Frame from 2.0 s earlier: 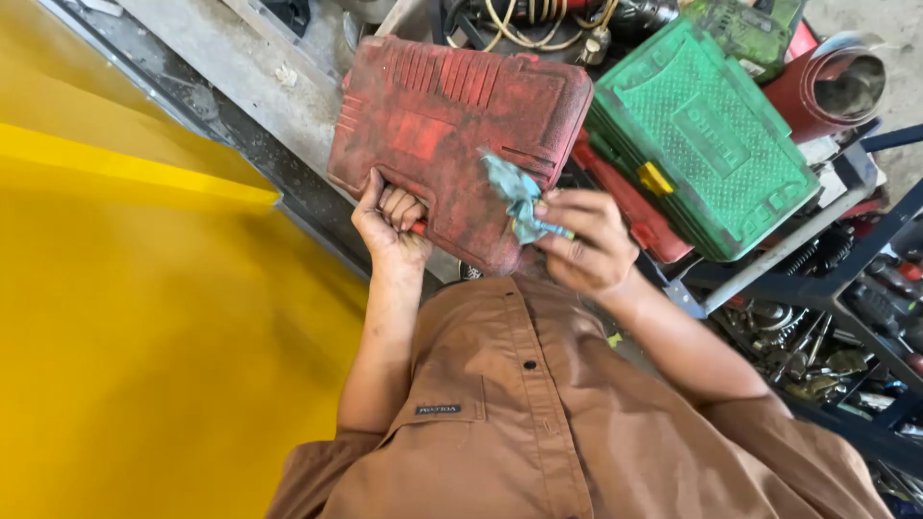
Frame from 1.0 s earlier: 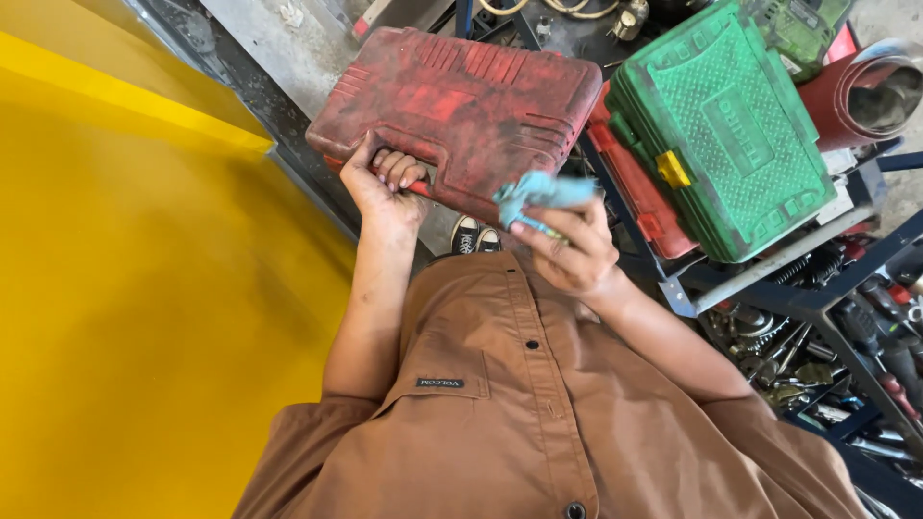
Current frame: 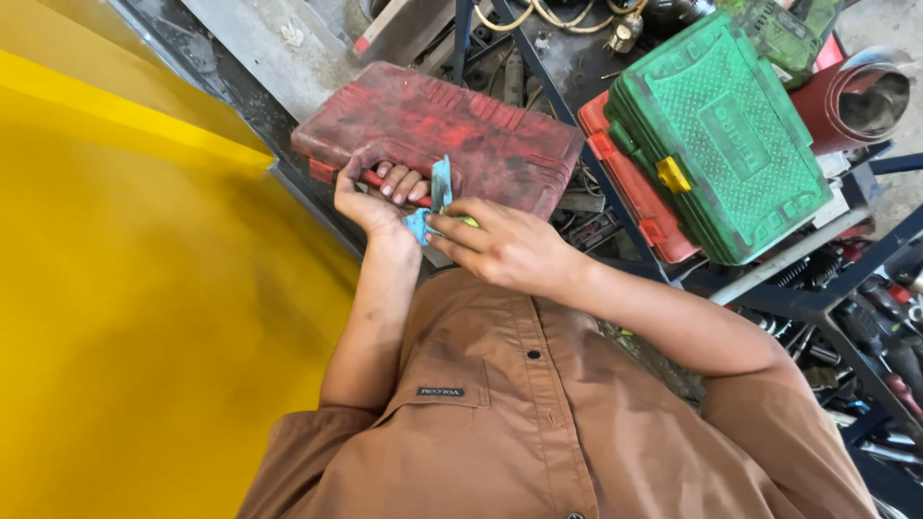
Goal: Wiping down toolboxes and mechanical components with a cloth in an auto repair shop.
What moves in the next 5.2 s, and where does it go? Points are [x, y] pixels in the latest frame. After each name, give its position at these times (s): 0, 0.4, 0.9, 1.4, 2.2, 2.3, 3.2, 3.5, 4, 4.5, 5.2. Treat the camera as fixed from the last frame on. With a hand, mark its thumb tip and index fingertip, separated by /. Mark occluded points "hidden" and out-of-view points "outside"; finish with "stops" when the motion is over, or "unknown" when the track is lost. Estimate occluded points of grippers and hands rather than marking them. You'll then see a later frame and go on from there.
dirty red tool case: [438, 144] [435, 135] [432, 128] [435, 127] [424, 209] [419, 198] [449, 148] [420, 138] [419, 133] [444, 144] [450, 156]
light blue rag: [431, 202] [433, 217] [527, 121] [546, 131] [567, 216] [560, 233] [591, 234] [591, 167] [550, 220] [613, 178] [511, 203]
yellow rag: [467, 221] [491, 223] [571, 154] [579, 170] [544, 241] [539, 248] hidden hidden hidden hidden [547, 230]
left hand: [351, 156]/[376, 177] [364, 155]/[385, 180] [356, 150]/[381, 177] [356, 144]/[381, 174] [456, 236]/[432, 225] [442, 233]/[432, 220] [404, 153]/[373, 109] [379, 160]/[383, 108] [362, 156]/[415, 105] [373, 160]/[433, 118] [396, 165]/[436, 136]
right hand: [470, 257]/[439, 234] [491, 260]/[457, 237] [558, 163]/[550, 147] [570, 159]/[574, 136] [557, 137]/[489, 182] [542, 153]/[489, 175] [580, 175]/[554, 161] [543, 166]/[613, 83] [497, 253]/[517, 188] [613, 193]/[621, 132] [535, 249]/[534, 205]

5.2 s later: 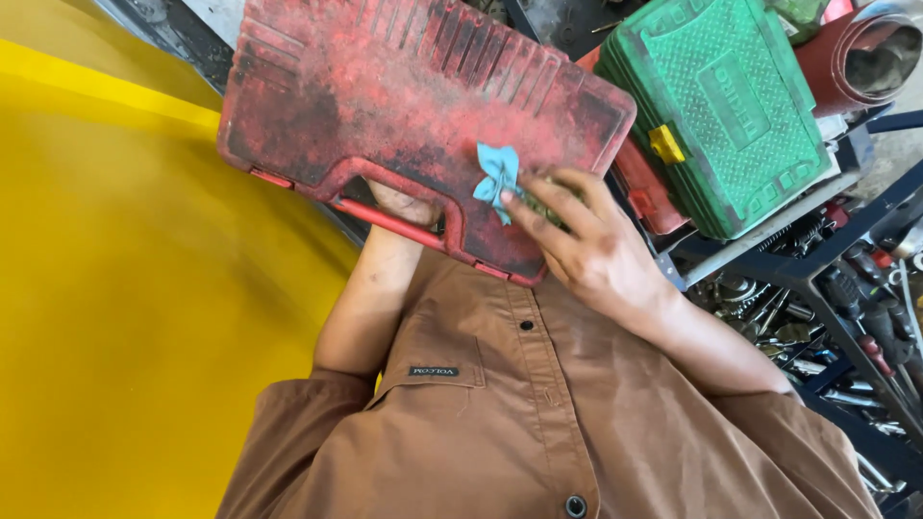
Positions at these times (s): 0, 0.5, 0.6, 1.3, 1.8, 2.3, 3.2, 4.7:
dirty red tool case: [424, 123] [411, 130] [409, 136] [416, 129] [408, 113] [414, 114] [436, 121] [439, 123]
light blue rag: [496, 177] [551, 135] [559, 151] [504, 124] [456, 165] [473, 106] [379, 183] [330, 133]
yellow rag: [537, 206] [526, 160] [524, 151] [509, 83] [487, 173] hidden hidden hidden
left hand: [364, 134]/[407, 99] [372, 134]/[423, 108] [371, 133]/[424, 107] [379, 144]/[427, 110] [391, 126]/[444, 104] [383, 123]/[441, 97] [422, 128]/[475, 101] [409, 130]/[417, 109]
right hand: [523, 227]/[522, 180] [611, 170]/[573, 138] [618, 169]/[581, 134] [528, 116]/[486, 72] [502, 168]/[465, 142] [499, 163]/[470, 138] [437, 215]/[389, 207] [394, 155]/[353, 142]

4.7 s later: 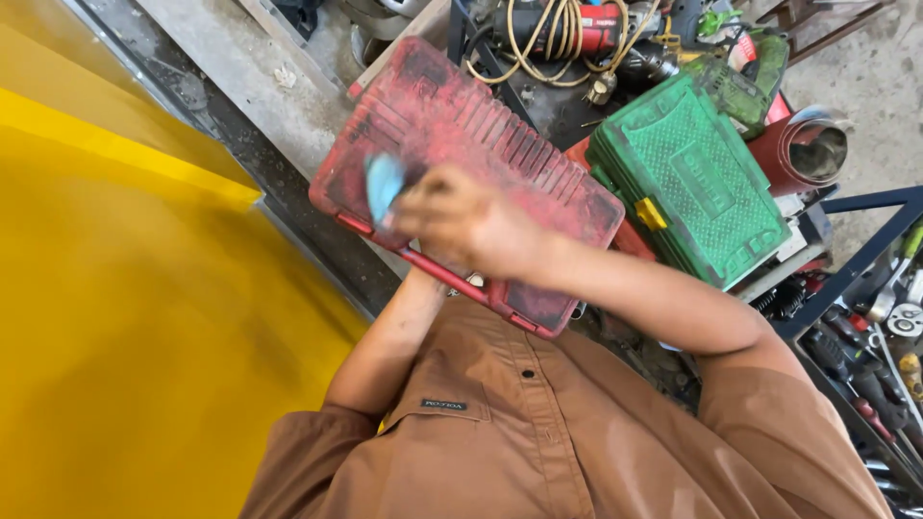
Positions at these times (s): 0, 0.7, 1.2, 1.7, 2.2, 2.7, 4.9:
dirty red tool case: [466, 185] [454, 184] [473, 187] [433, 178] [431, 170] [485, 175] [729, 202]
light blue rag: [382, 187] [357, 134] [336, 202] [512, 209] [526, 235] [529, 294] hidden
yellow rag: hidden [403, 141] [369, 186] [551, 207] [567, 220] hidden hidden
left hand: [439, 189]/[448, 172] [432, 189]/[415, 184] [430, 183]/[398, 176] [394, 183]/[435, 167] [387, 179]/[424, 163] [459, 190]/[505, 180] [689, 215]/[670, 218]
right hand: [432, 209]/[401, 196] [424, 185]/[383, 146] [404, 215]/[372, 196] [579, 253]/[541, 228] [582, 254]/[558, 228] [542, 310]/[532, 267] unknown

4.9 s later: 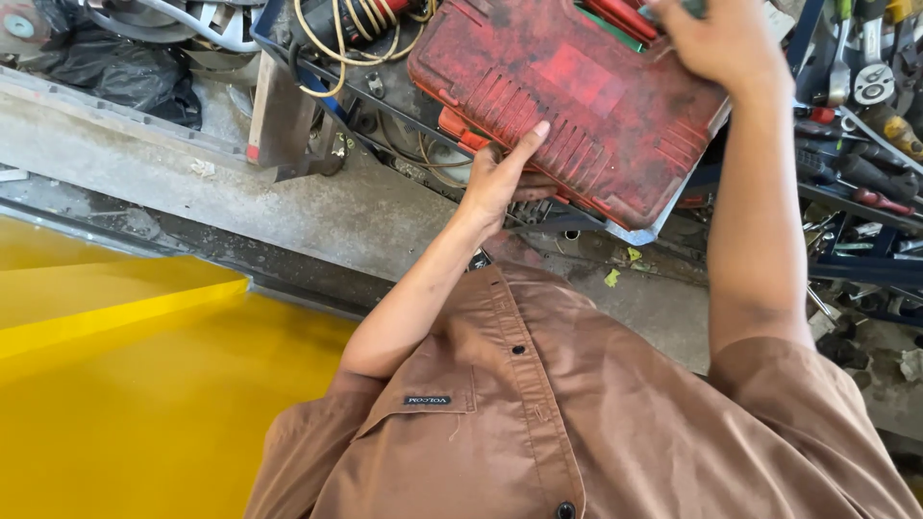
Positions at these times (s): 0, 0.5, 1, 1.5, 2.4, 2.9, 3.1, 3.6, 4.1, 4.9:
dirty red tool case: [574, 89] [569, 125] [451, 163] [440, 172] [422, 168] [427, 178] [430, 167] [427, 174] [405, 197] [406, 206]
light blue rag: hidden [697, 71] [711, 92] [747, 90] [737, 39] [755, 94] [756, 118] [740, 170] [544, 203] [698, 47]
yellow rag: hidden hidden hidden hidden [714, 103] [727, 149] [708, 173] [684, 225] [691, 169] [703, 74]
bright green tool case with yellow latch: [617, 32] [617, 32] [586, 87] [595, 86] [591, 71] [611, 81] [628, 80] [602, 110] [405, 200] [383, 211]
left hand: [535, 132]/[541, 134] [525, 178]/[546, 174] [426, 241]/[426, 197] [419, 242]/[426, 208] [401, 234]/[408, 199] [409, 235]/[415, 205] [410, 228]/[420, 199] [409, 230]/[414, 200] [381, 260]/[395, 238] [363, 264]/[371, 239]

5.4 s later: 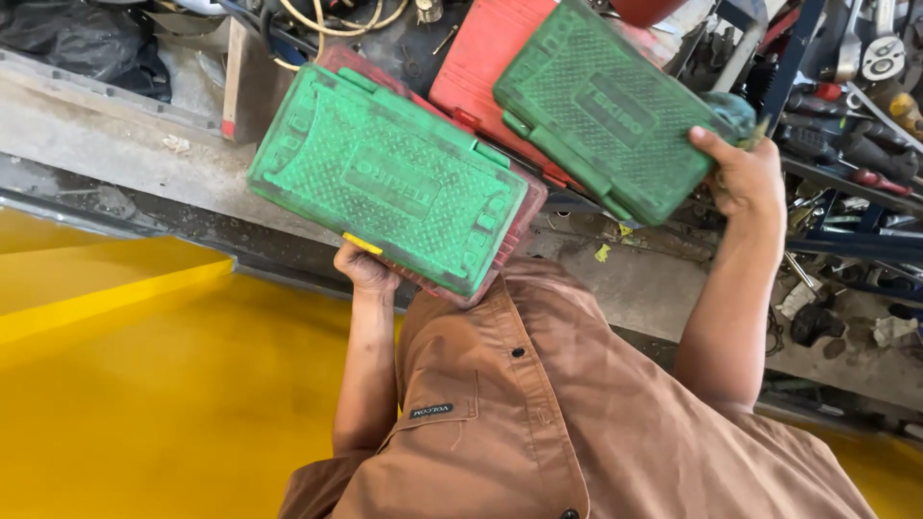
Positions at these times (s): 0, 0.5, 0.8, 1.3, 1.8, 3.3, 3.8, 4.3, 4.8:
dirty red tool case: [415, 180] [489, 150] [503, 133] [508, 121] [526, 127] [519, 105] stops
yellow rag: [753, 140] [851, 215] [918, 288] [913, 312] [895, 298] hidden [619, 65] [583, 18] [605, 13]
bright green tool case with yellow latch: [389, 179] [473, 129] [499, 104] [508, 97] [522, 97] [541, 55] stops
dark green Tekiro tool case: [609, 112] [721, 148] [796, 190] [803, 208] [790, 202] [543, 205] [410, 221] [428, 175] [413, 163]
left hand: [359, 236]/[371, 212] [431, 194]/[445, 170] [468, 175]/[479, 157] [494, 181]/[498, 159] [504, 177]/[526, 169] [369, 230]/[397, 176] [366, 245]/[386, 202] [388, 204]/[407, 168] [378, 193]/[400, 159]
right hand: [690, 135]/[704, 124] [808, 202]/[815, 190] [880, 264]/[889, 241] [877, 283]/[884, 269] [862, 270]/[879, 255] [700, 221]/[668, 181] [577, 83]/[591, 44] [555, 36]/outside [577, 21]/outside

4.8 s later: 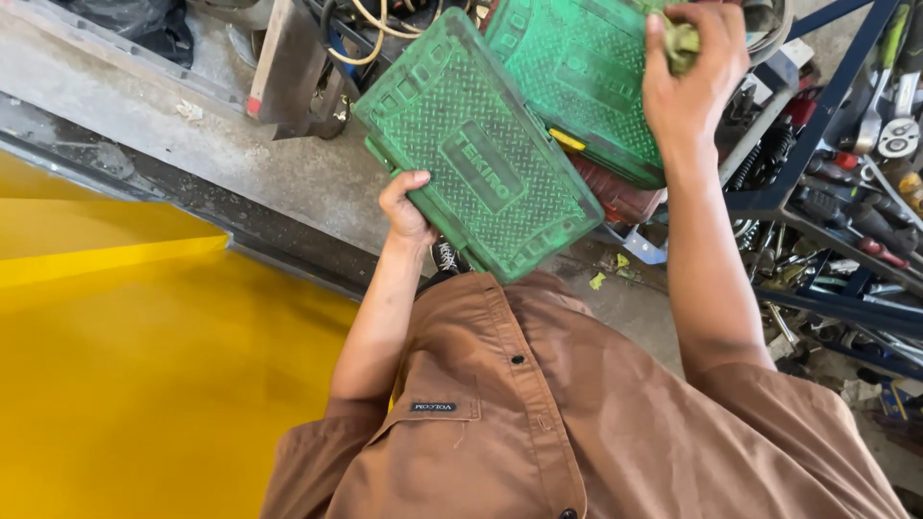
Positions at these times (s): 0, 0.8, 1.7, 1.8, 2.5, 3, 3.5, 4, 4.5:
yellow rag: [678, 40] [387, 259] [425, 168] [403, 260] [380, 241] [426, 166] [379, 200] [382, 222] [386, 250]
dark green Tekiro tool case: [479, 150] [350, 199] [325, 206] [333, 204] [335, 206] [341, 209] [330, 208] [340, 202] [361, 197]
left hand: [418, 177]/[442, 148] [315, 262]/[318, 224] [292, 265]/[298, 226] [290, 261]/[294, 222] [297, 261]/[306, 221] [302, 262]/[314, 226] [301, 260]/[312, 223] [308, 251]/[315, 217] [315, 251]/[325, 213]
right hand: [649, 43]/[664, 24] [417, 275]/[372, 255] [448, 205]/[427, 200] [443, 272]/[416, 274] [396, 277]/[371, 230] [448, 159]/[423, 144] [406, 224]/[379, 212] [406, 233]/[390, 214] [415, 269]/[396, 262]

